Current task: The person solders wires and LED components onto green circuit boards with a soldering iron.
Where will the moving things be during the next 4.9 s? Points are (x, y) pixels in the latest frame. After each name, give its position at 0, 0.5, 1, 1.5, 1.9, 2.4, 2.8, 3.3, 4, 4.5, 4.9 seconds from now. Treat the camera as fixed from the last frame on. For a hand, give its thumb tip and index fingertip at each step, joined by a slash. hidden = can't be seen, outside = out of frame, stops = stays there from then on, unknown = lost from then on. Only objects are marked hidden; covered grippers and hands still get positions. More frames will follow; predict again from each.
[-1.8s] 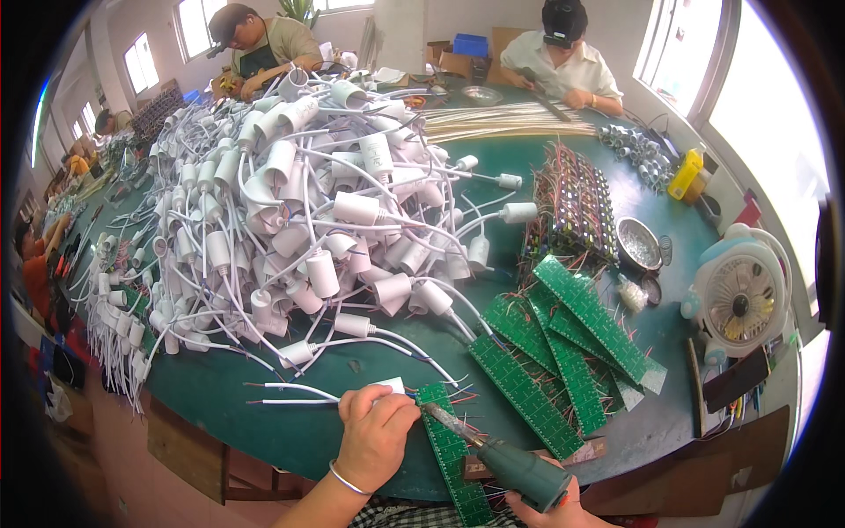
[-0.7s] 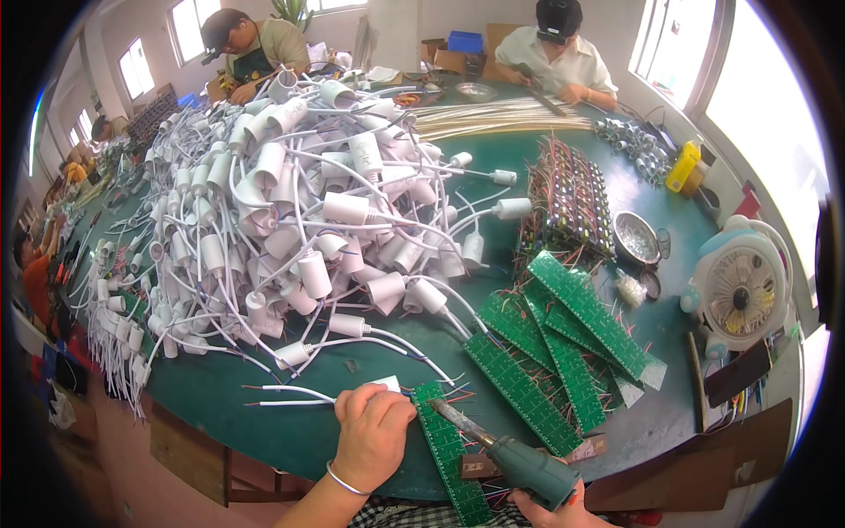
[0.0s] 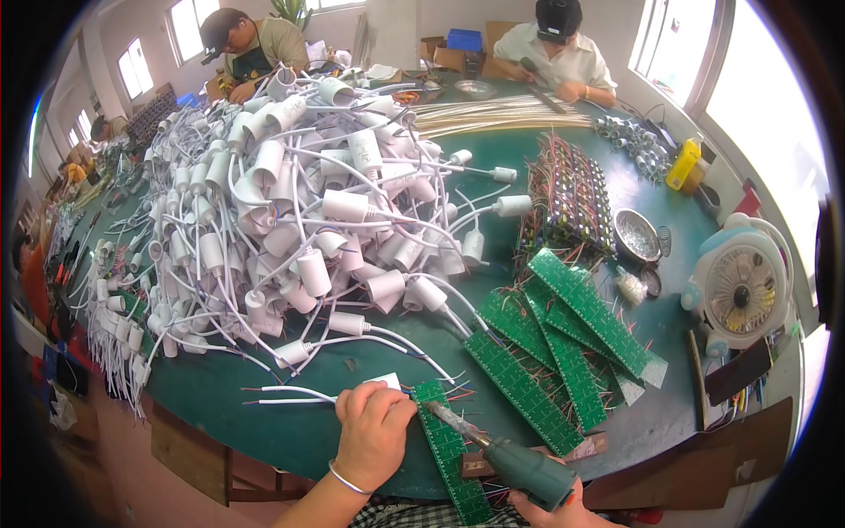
green soldering iron: (518, 466) (525, 462) (566, 451) (574, 452) (572, 458) (572, 450) (562, 455) (544, 460) (530, 470) (523, 473) (523, 475)
white lamp socket with cable: (291, 352) (291, 352) (291, 352) (292, 357) (254, 336) (298, 382) (293, 382) (387, 443) (393, 430) stops
left hand: (405, 416)/(412, 409) (406, 415)/(413, 409) (416, 409)/(422, 402) (331, 369)/(308, 334) (266, 353)/(244, 315) (287, 400)/(301, 388) (314, 391)/(299, 368) (409, 444)/(404, 437) (406, 429)/(405, 424) (406, 426)/(404, 423) unknown
right hand: (506, 495)/(519, 462) (514, 488)/(524, 463) (547, 482)/(542, 480) (559, 484)/(554, 481) (557, 486)/(552, 483) (559, 487)/(564, 450) (554, 491)/(556, 454) (532, 490)/(531, 475) (520, 498)/(524, 469) (512, 500)/(518, 468) (511, 500)/(518, 471)

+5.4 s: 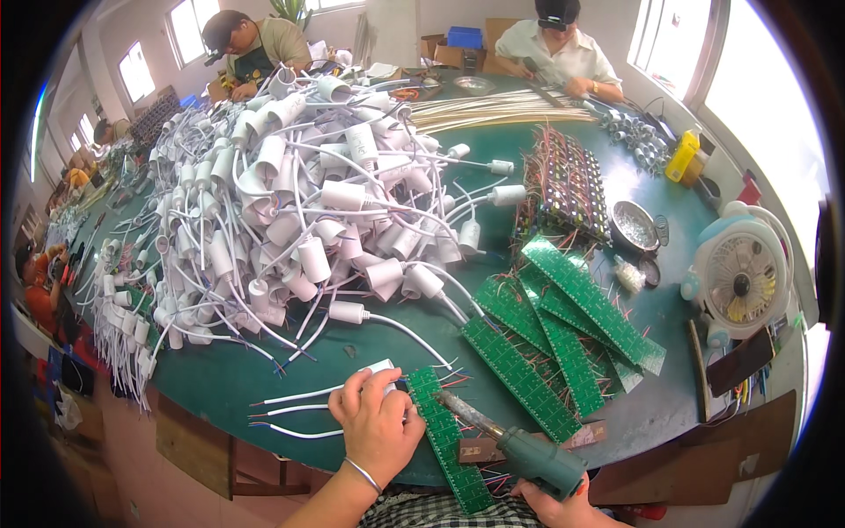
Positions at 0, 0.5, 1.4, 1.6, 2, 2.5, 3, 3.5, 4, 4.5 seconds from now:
green soldering iron: (531, 457) (530, 458) (538, 455) (532, 453) (558, 438) (561, 439) (564, 440) (555, 445) stops
white lamp socket with cable: (199, 335) (199, 335) (199, 335) (199, 335) (199, 335) (199, 335) (199, 335) (182, 360) (179, 345) (188, 331)
white lamp socket with cable: hidden hidden hidden hidden (175, 327) (162, 311) (164, 297) (216, 361) (222, 350) (222, 350)
right hand: (519, 484)/(526, 453) (519, 485)/(526, 456) (523, 483)/(531, 457) (525, 480)/(529, 461) (544, 471)/(547, 463) (547, 471)/(554, 464) (547, 473)/(549, 477) (541, 476)/(542, 478) (542, 476)/(542, 475) (543, 477)/(542, 483)

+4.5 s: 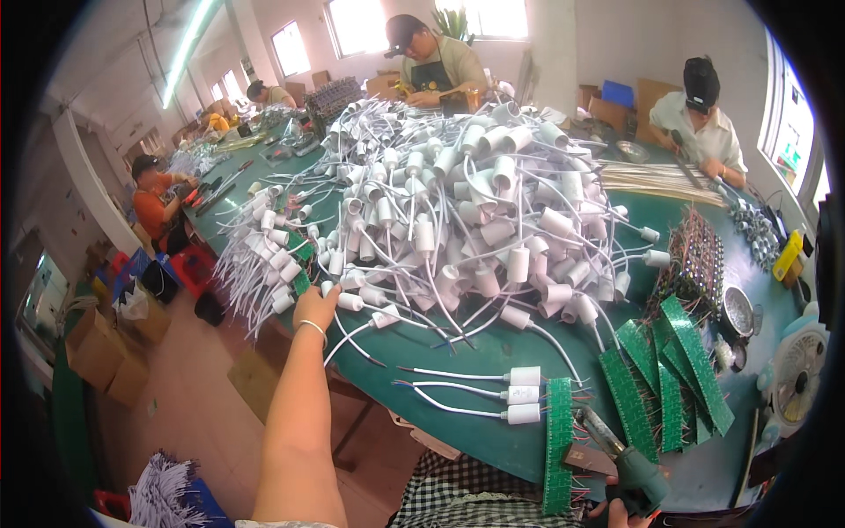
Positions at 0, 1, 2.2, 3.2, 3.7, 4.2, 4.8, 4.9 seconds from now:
green soldering iron: (635, 471) (620, 484) (630, 482) (617, 491) (610, 495) (601, 497) (616, 493) (616, 493)
white lamp socket with cable: (523, 414) (523, 414) (524, 400) (552, 394) stops
white lamp socket with cable: (327, 289) (506, 440) (503, 436) (523, 425) stops
left hand: (330, 287)/(314, 285) (511, 450)/(517, 439) (503, 440)/(506, 434) (523, 433)/(532, 421) stops
right hand: (614, 495)/(609, 502) (600, 509)/(614, 482) (608, 502)/(611, 493) (601, 507)/(605, 493) (591, 514)/(597, 500) (583, 517)/(596, 498) (597, 510)/(601, 496) (596, 510)/(600, 496)

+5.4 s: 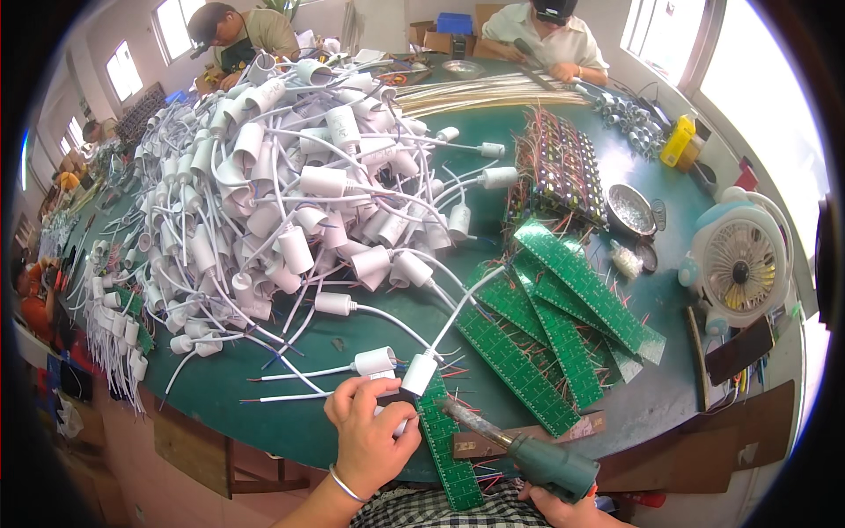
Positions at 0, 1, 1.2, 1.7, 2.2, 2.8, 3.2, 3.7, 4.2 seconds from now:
green soldering iron: (543, 462) (558, 452) (565, 451) (580, 447) (547, 454) (537, 455) (525, 456) (516, 461) (526, 457)
white lamp socket with cable: (419, 375) (419, 375) (419, 375) (414, 365) (390, 401) (391, 397) stops
left hand: (408, 423)/(408, 417) (407, 425)/(408, 420) (408, 426)/(408, 419) (437, 368)/(423, 327) (298, 390)/(192, 392) (391, 417)/(407, 398) (391, 414)/(402, 407) unknown
right hand: (528, 489)/(527, 471) (535, 484)/(535, 466) (543, 480)/(544, 456) (554, 479)/(553, 449) (531, 478)/(530, 465) (526, 482)/(526, 452) (514, 484)/(519, 454) (507, 487)/(517, 453) (514, 485)/(520, 453)

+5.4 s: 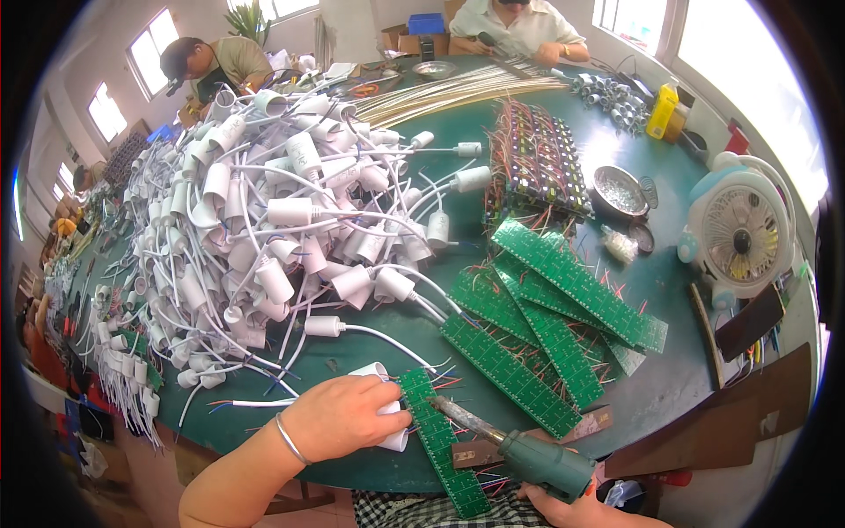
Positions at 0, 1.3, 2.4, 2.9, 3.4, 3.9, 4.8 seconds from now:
green soldering iron: (535, 458) (595, 421) (598, 439) (610, 430) (578, 454) (573, 466) (543, 483)
flat rusty metal bar: (533, 441) (533, 441) (533, 441) (515, 420) stops
white lamp socket with cable: (388, 408) (401, 386) (401, 386) (392, 377) (398, 384) stops
white lamp socket with cable: (188, 378) (187, 378) (439, 473) (431, 421) (393, 476) (394, 464) (394, 450)
left hand: (388, 426)/(402, 421) (191, 368)/(183, 364) (458, 475)/(459, 443) (432, 428)/(444, 400) (422, 468)/(415, 457) (413, 456)/(413, 450) (411, 448)/(414, 443)
right hand: (523, 486)/(532, 458) (581, 453)/(566, 464) (574, 480)/(574, 442) (587, 469)/(589, 434) (558, 493)/(554, 456) (548, 498)/(546, 490) (532, 511)/(540, 479)

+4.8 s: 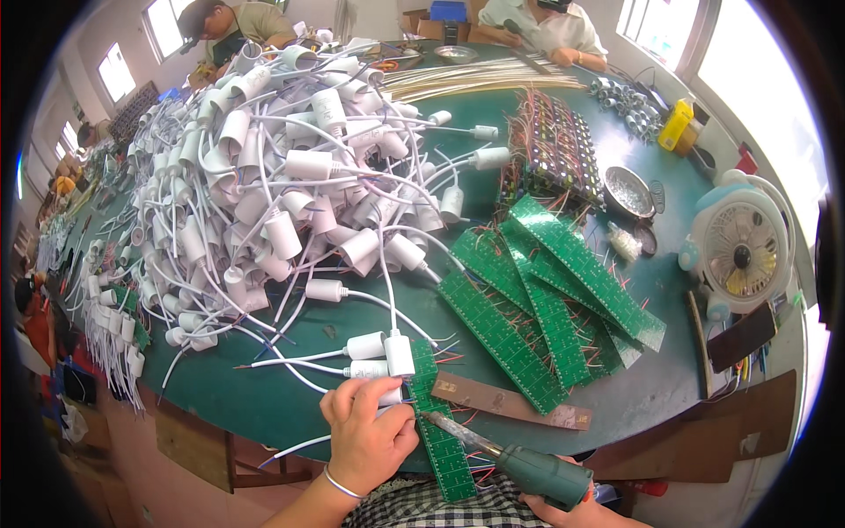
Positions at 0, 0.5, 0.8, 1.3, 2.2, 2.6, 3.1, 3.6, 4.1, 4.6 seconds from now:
green soldering iron: (533, 471) (543, 475) (548, 468) (546, 466) (538, 474) (533, 474) (543, 470) (581, 441) stops
white lamp socket with cable: (388, 425) (389, 425) (389, 425) (388, 425) (390, 425) (390, 425) (386, 427) (398, 416) (410, 406) (410, 406)
white lamp socket with cable: (176, 335) (176, 335) (176, 335) (176, 335) (176, 335) (176, 335) (176, 335) (176, 335) (184, 323) (117, 308)
left hand: (402, 426)/(406, 420) (402, 425)/(407, 419) (403, 424)/(405, 419) (405, 425)/(406, 415) (408, 426)/(403, 424) (407, 426)/(403, 423) (402, 425)/(398, 423) (422, 424)/(414, 412) (183, 309)/(165, 314) (101, 299)/(105, 277)
right hand: (521, 499)/(530, 467) (523, 497)/(541, 459) (525, 494)/(537, 462) (527, 493)/(534, 469) (525, 498)/(533, 474) (518, 501)/(531, 464) (534, 490)/(543, 456) (507, 481)/(502, 447) (513, 475)/(511, 439) (520, 458)/(519, 421)

